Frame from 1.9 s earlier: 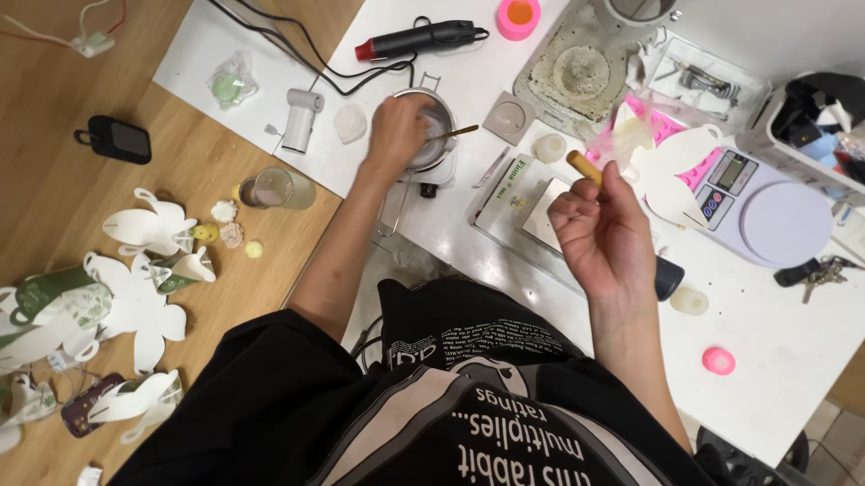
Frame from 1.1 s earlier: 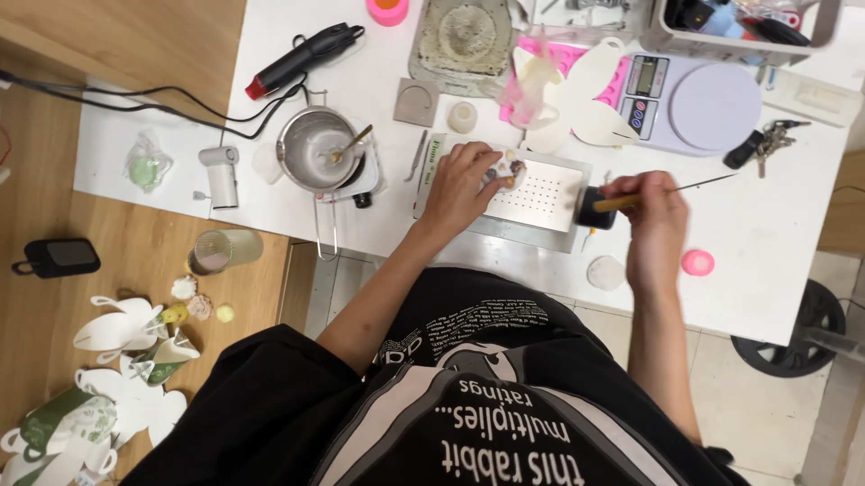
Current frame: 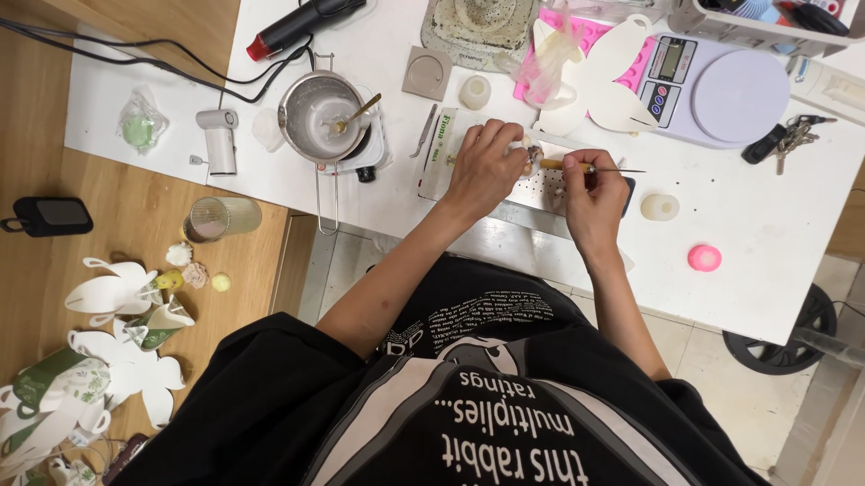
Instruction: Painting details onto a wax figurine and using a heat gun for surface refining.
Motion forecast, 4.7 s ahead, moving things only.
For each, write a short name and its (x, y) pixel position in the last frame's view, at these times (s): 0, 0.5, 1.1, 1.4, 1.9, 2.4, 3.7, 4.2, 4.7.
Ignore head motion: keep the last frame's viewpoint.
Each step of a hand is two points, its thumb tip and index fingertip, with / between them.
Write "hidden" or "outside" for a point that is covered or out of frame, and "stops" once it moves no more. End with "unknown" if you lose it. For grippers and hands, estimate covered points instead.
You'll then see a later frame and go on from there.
wooden-handled needle tool: (578, 166) (589, 168) (564, 162) (550, 155) (564, 149) (553, 147) (578, 152) (552, 158) (566, 161)
left hand: (525, 164)/(520, 161) (523, 155)/(523, 151) (516, 187)/(523, 133) (524, 189)/(511, 135) (528, 189)/(510, 138) (523, 184)/(511, 137) (530, 191)/(508, 137) (518, 188)/(514, 140) (523, 195)/(528, 152)
right hand: (568, 158)/(568, 163) (578, 159)/(576, 164) (552, 161)/(555, 158) (536, 155)/(540, 153) (554, 146)/(560, 147) (537, 143)/(547, 150) (568, 144)/(571, 152) (538, 155)/(543, 158) (555, 155)/(560, 157)

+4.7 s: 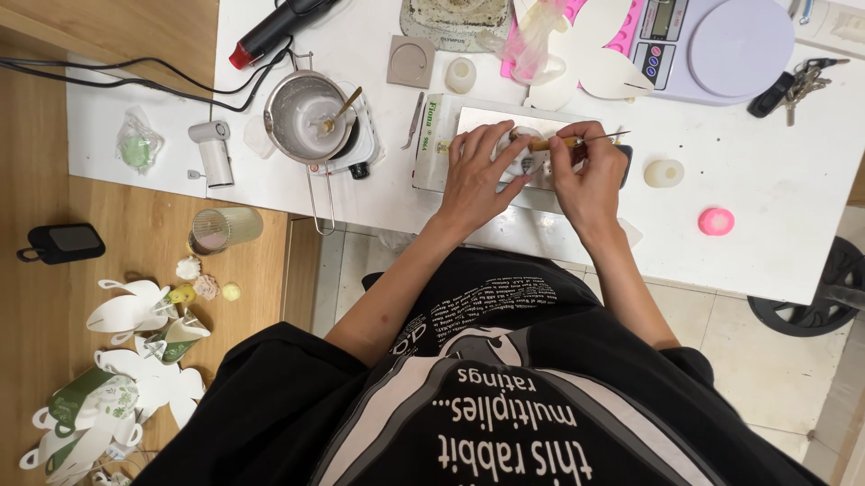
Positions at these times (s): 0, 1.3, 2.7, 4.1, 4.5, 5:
wooden-handled needle tool: (568, 142) (548, 133) (598, 141) (603, 144) stops
left hand: (526, 181)/(527, 136) (513, 180)/(506, 129) (524, 151)/(518, 144) (514, 154)/(517, 150) (514, 159)/(519, 140) (506, 188)/(520, 159)
right hand: (555, 136)/(561, 138) (534, 135)/(541, 133) (582, 139)/(586, 139) (589, 141)/(592, 141) stops

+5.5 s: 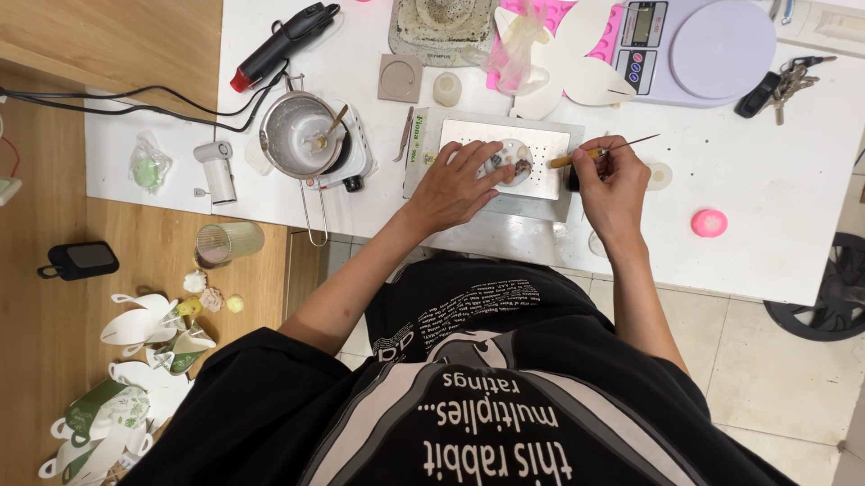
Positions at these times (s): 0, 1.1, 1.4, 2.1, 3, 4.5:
wooden-handled needle tool: (595, 153) (626, 152) (672, 169) hidden hidden hidden
black handheld fan: (574, 177) (574, 177) (574, 177) (600, 170) (555, 211) (553, 212)
left hand: (495, 195)/(511, 166) (525, 179)/(525, 164) (497, 178)/(489, 176) (517, 207)/(504, 157) (503, 198)/(501, 132) (507, 196)/(510, 134)
right hand: (577, 152)/(583, 152) (612, 146)/(616, 148) (651, 185)/(650, 155) (586, 199)/(611, 160) (533, 242)/(568, 216) (532, 244)/(569, 221)

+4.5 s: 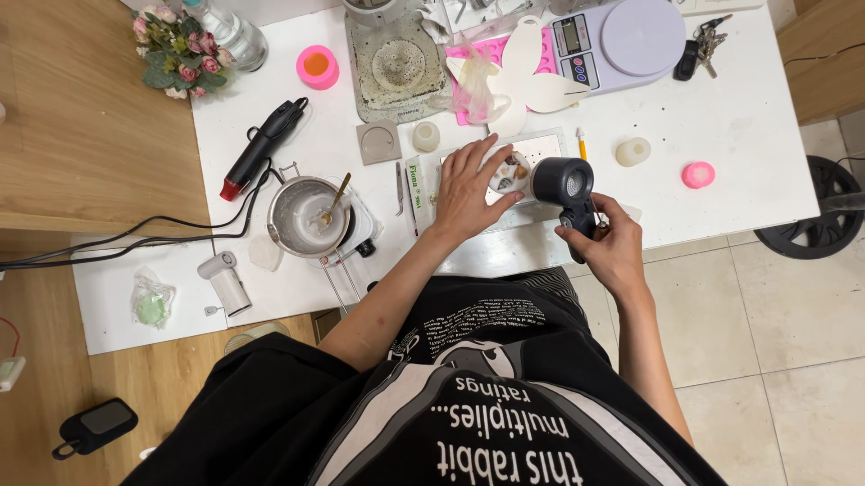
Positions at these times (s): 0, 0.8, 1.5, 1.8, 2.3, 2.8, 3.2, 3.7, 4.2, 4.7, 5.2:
left hand: (520, 197)/(506, 144) (506, 199)/(520, 172) (507, 202)/(511, 166) (513, 198)/(505, 149) (510, 171)/(511, 164) (514, 165)/(515, 163) (513, 161)/(512, 155) (520, 173)/(491, 175) (512, 171)/(518, 168) (507, 166)/(508, 164) (505, 163)/(503, 161)

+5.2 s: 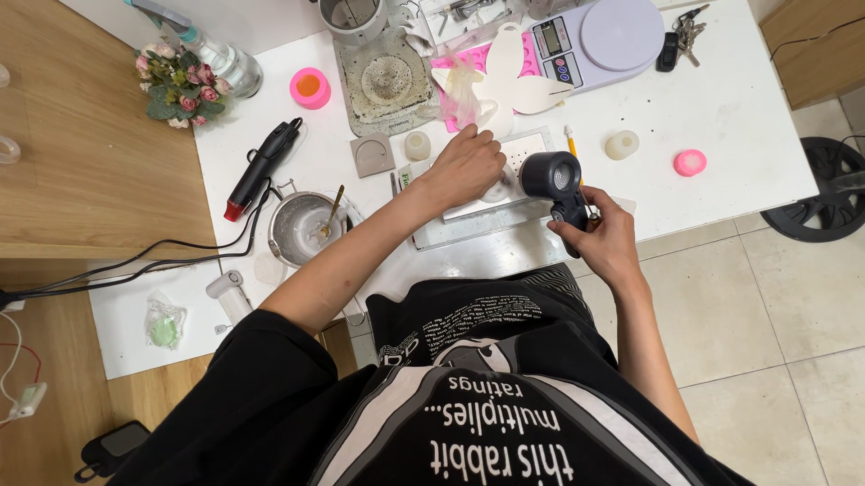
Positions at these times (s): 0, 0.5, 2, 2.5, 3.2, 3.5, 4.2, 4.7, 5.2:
round white wax piece decorated with shells: (495, 182) (493, 178) (493, 183) (494, 177) (492, 179) (490, 178) (490, 175) (482, 175) (478, 174)
black handheld fan: (558, 188) (556, 187) (555, 188) (554, 187) (554, 188) (553, 190) (546, 178) (542, 179) (540, 184)
left hand: (488, 170)/(486, 168) (486, 170)/(494, 171) (486, 175)/(489, 175) (487, 166)/(488, 163) (490, 179)/(490, 172) (491, 177)/(489, 168) (491, 179)/(489, 167) (467, 172)/(471, 160) (493, 198)/(473, 145)

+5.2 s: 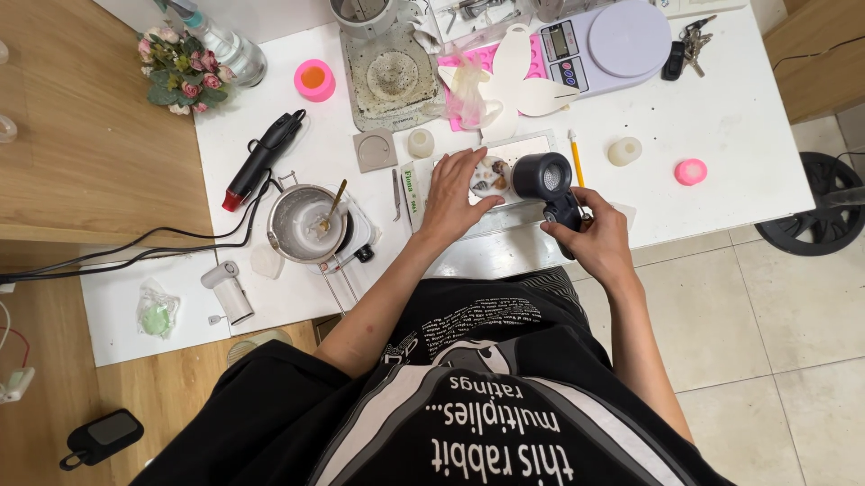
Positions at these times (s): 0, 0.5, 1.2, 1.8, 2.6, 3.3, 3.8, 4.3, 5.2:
black handheld fan: (550, 189) (551, 189) (556, 189) (530, 199) (537, 187) (538, 173) (530, 184) (518, 177) (547, 154)
right hand: (545, 228)/(566, 195) (545, 228)/(567, 196) (549, 229)/(572, 195) (534, 239)/(548, 200) (543, 231)/(560, 192) (546, 217)/(563, 177) (549, 224)/(559, 182) (534, 219)/(546, 174) (556, 198)/(574, 154)

